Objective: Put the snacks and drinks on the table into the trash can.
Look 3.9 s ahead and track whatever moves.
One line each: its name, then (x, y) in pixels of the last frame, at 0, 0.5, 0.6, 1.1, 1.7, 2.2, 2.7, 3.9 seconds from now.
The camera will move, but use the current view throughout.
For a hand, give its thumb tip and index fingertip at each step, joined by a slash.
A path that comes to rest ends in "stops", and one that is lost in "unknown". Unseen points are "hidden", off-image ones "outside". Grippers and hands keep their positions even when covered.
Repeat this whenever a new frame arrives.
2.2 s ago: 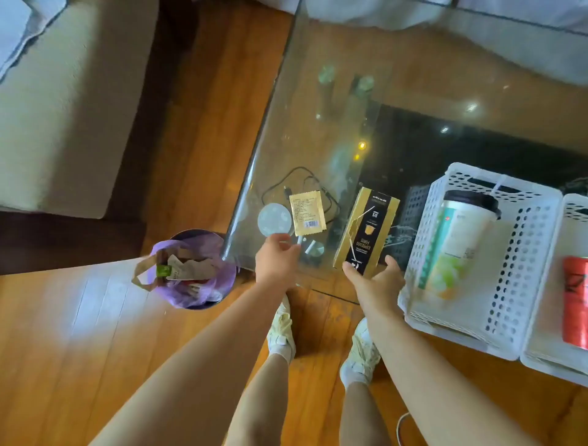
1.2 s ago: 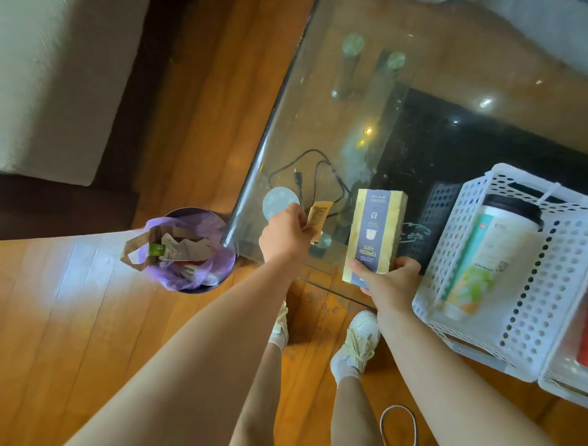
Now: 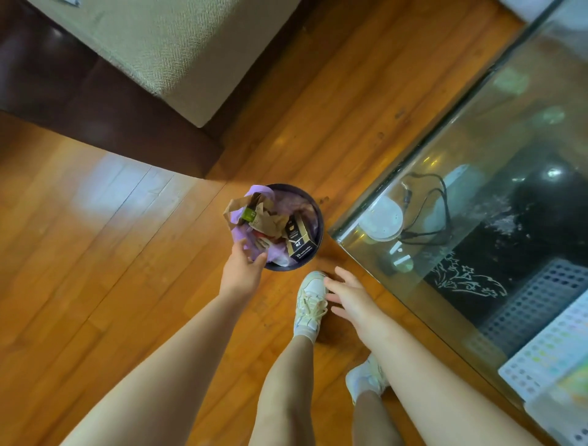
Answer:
paper cup with black lid: outside outside outside outside outside outside outside (239, 235)
red cola can: outside outside outside outside outside outside outside (280, 208)
left hand: (264, 250)/(246, 236) (364, 295)/(374, 289) (418, 311)/(427, 305) outside outside outside outside (270, 246)/(231, 220)
right hand: (323, 279)/(331, 265) (480, 322)/(480, 312) (541, 355)/(548, 348) outside outside outside outside (282, 223)/(284, 190)

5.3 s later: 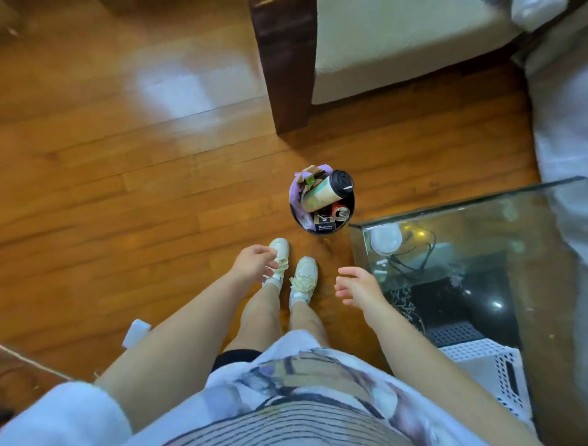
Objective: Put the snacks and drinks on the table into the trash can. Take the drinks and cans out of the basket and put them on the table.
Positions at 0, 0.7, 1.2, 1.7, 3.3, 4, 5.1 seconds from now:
left hand: (274, 253)/(275, 253) (72, 401)/(83, 398) outside outside outside outside outside
right hand: (338, 280)/(337, 272) (160, 241)/(159, 239) (34, 187)/(36, 188) outside outside outside outside

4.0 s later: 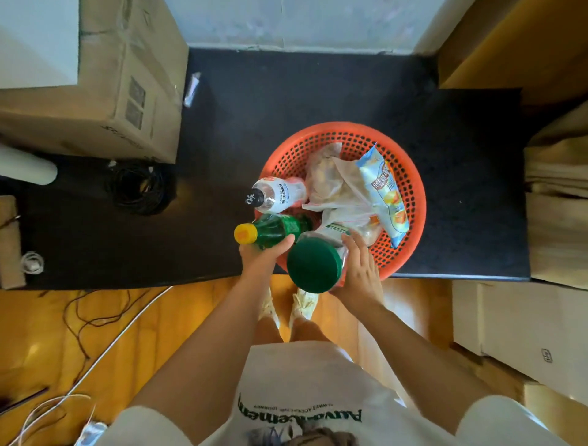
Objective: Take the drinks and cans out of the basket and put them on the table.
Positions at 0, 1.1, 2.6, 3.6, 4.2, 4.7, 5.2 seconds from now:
green soda bottle with yellow cap: (274, 230) (189, 235) outside outside outside outside outside
clear jar with green lid: (323, 252) (378, 325) outside outside outside outside outside
left hand: (291, 239)/(272, 229) (190, 212)/(199, 205) outside outside outside unknown
right hand: (320, 290)/(343, 237) (365, 340)/(400, 318) outside outside outside outside outside

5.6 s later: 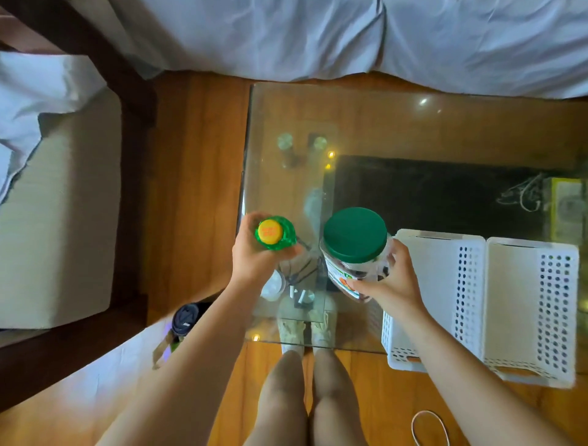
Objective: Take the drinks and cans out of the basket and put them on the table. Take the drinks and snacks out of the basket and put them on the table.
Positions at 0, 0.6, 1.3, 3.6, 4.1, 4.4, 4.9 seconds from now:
clear jar with green lid: (355, 253) (336, 237) stops
left hand: (299, 253)/(274, 219) (299, 257)/(276, 219) (298, 262)/(254, 229) unknown
right hand: (346, 281)/(375, 238) (340, 268)/(350, 217) (363, 280)/(377, 238) outside outside unknown

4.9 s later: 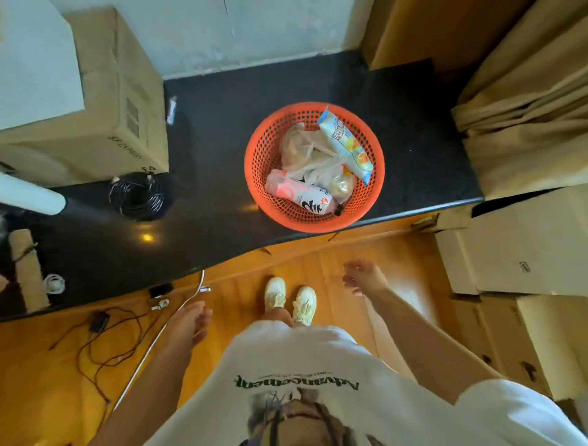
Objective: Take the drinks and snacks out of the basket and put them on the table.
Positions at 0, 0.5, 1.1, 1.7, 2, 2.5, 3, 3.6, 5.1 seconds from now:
white and pink drink bottle with black cap: (302, 193) (302, 193) (307, 193) (304, 188) (311, 183) (362, 344) outside outside hidden
light blue snack packet: (346, 145) (346, 145) (338, 148) (376, 174) (390, 225) outside outside outside outside
left hand: (203, 304)/(207, 303) (303, 199)/(314, 185) (288, 198)/(309, 180) (286, 192)/(309, 171) (296, 202)/(309, 165) (346, 370)/(376, 336) outside outside unknown
right hand: (346, 270)/(342, 266) (351, 143)/(358, 133) (342, 163)/(348, 150) (358, 183)/(369, 173) (379, 220)/(383, 220) outside outside outside outside

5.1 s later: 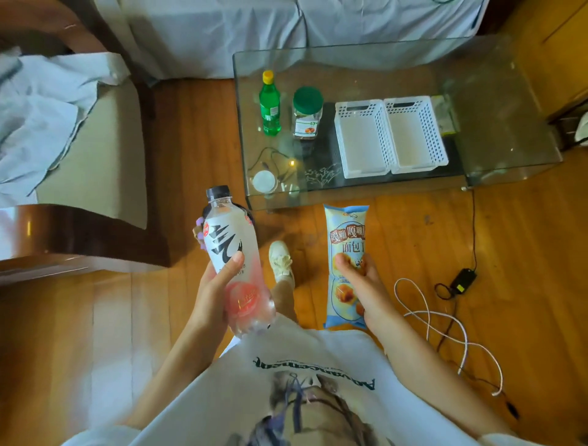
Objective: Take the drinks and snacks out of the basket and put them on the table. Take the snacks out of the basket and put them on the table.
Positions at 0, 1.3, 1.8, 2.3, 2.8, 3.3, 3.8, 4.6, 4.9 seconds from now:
white and pink drink bottle with black cap: (236, 263) (279, 136) (278, 145) (281, 144) (281, 144) hidden hidden hidden hidden
light blue snack packet: (346, 267) (304, 151) (299, 151) (308, 150) (308, 150) hidden hidden hidden hidden
left hand: (246, 256)/(251, 244) (290, 153)/(278, 137) (290, 158)/(271, 147) (269, 174)/(268, 175) (257, 305)/(260, 303) outside outside outside outside
right hand: (337, 252)/(343, 254) (301, 158)/(308, 153) (303, 157)/(307, 151) (317, 152)/(316, 151) (266, 209)/(269, 212) (215, 362)/(219, 361) outside outside outside

